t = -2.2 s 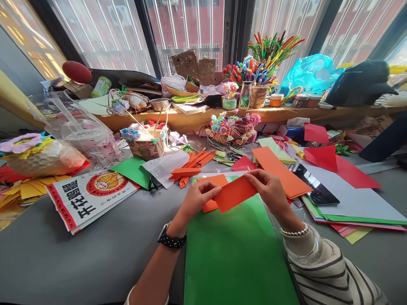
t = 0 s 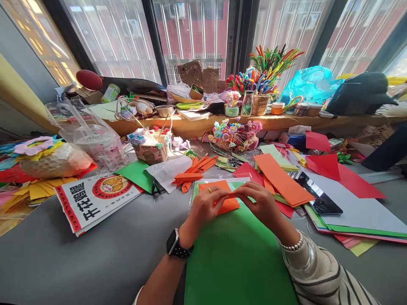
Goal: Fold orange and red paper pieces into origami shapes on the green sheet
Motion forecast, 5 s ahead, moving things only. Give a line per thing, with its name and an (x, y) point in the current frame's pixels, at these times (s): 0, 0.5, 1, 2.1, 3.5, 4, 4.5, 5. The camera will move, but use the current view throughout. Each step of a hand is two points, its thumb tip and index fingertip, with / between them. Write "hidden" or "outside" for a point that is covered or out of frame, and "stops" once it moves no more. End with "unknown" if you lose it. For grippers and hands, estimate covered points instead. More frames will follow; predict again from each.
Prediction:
orange paper sheet: (230, 196) (229, 191) (233, 182) (233, 192) (231, 187) (229, 189) (230, 193) (230, 195)
left hand: (225, 197)/(230, 194) (219, 195)/(224, 193) (208, 187)/(214, 183) (222, 196)/(228, 192) (212, 189)/(218, 186) (219, 194)/(225, 191) stops
right hand: (237, 195)/(233, 195) (243, 190)/(240, 192) (253, 184)/(249, 185) (242, 191)/(239, 188) (244, 189)/(239, 190) (242, 191)/(236, 189) (237, 194)/(233, 193) (240, 192)/(234, 193)

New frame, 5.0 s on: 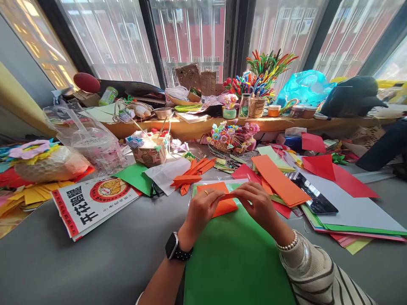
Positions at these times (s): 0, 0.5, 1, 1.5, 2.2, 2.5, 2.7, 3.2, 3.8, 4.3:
orange paper sheet: (228, 197) (224, 184) (230, 187) (232, 192) (223, 201) (229, 203) (229, 192) (237, 193) (244, 201) (234, 217)
left hand: (221, 196)/(227, 192) (210, 188)/(212, 185) (225, 196)/(223, 183) (234, 207)/(229, 184) (220, 192)/(220, 190) (226, 196)/(226, 193) (223, 191)/(226, 185) (231, 195)/(237, 190) (237, 202)/(242, 196) (228, 196)/(229, 195)
right hand: (238, 194)/(232, 195) (251, 182)/(248, 181) (232, 197)/(230, 200) (233, 200)/(229, 197) (234, 198)/(231, 198) (237, 193)/(233, 187) (241, 193)/(234, 186) (244, 191)/(238, 188) (245, 192)/(241, 192) (238, 194)/(235, 197)

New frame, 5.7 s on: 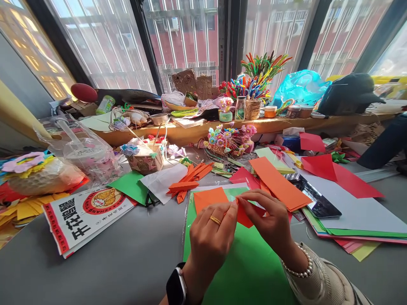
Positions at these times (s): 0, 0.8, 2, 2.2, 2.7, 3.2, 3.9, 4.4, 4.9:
orange paper sheet: (242, 214) (240, 222) (236, 233) (237, 234) (232, 227) (232, 227) (233, 223) (236, 222) (236, 220)
left hand: (232, 212)/(238, 208) (230, 206)/(231, 209) (230, 204)/(229, 209) (230, 203)/(229, 208) (229, 202)/(227, 207) (228, 203)/(228, 205) (229, 201)/(226, 205) (229, 201)/(227, 208) (229, 202)/(229, 207)
right hand: (243, 202)/(239, 202) (238, 201)/(234, 204) (236, 202)/(234, 208) (236, 202)/(233, 207) (235, 201)/(233, 205) (235, 199)/(232, 204) (235, 198)/(231, 201) stops

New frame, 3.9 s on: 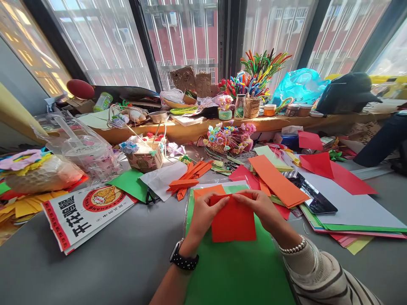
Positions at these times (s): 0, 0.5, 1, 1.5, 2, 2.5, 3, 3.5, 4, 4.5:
orange paper sheet: (233, 219) (236, 219) (236, 217) (235, 216) (236, 212) (237, 218) (236, 214) (234, 212) (233, 211) (233, 208)
left hand: (229, 198)/(226, 202) (229, 198)/(227, 205) (229, 199)/(229, 204) (229, 197)/(230, 198) (229, 199)/(232, 198) (230, 197)/(230, 199) (229, 198)/(229, 197) (228, 196)/(228, 195) stops

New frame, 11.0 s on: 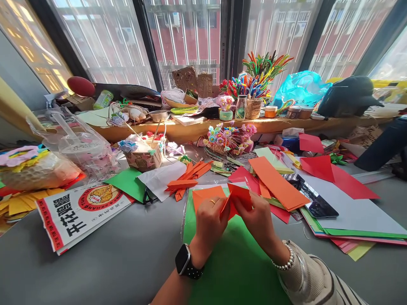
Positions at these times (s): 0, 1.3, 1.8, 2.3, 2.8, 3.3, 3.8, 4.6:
orange paper sheet: (234, 201) (232, 207) (246, 191) (239, 199) (231, 196) (227, 200) (229, 203) (229, 203)
left hand: (227, 202)/(229, 205) (227, 199)/(227, 196) (213, 192)/(215, 182) (235, 205)/(235, 207) (222, 196)/(225, 197) (221, 198)/(226, 198) (223, 201)/(229, 199) (220, 198)/(224, 199)
right hand: (236, 197)/(234, 203) (233, 198)/(229, 198) (247, 184)/(243, 184) (240, 190)/(235, 201) (240, 191)/(242, 179) (239, 195)/(233, 196) (235, 198)/(231, 199) (235, 197)/(233, 198)

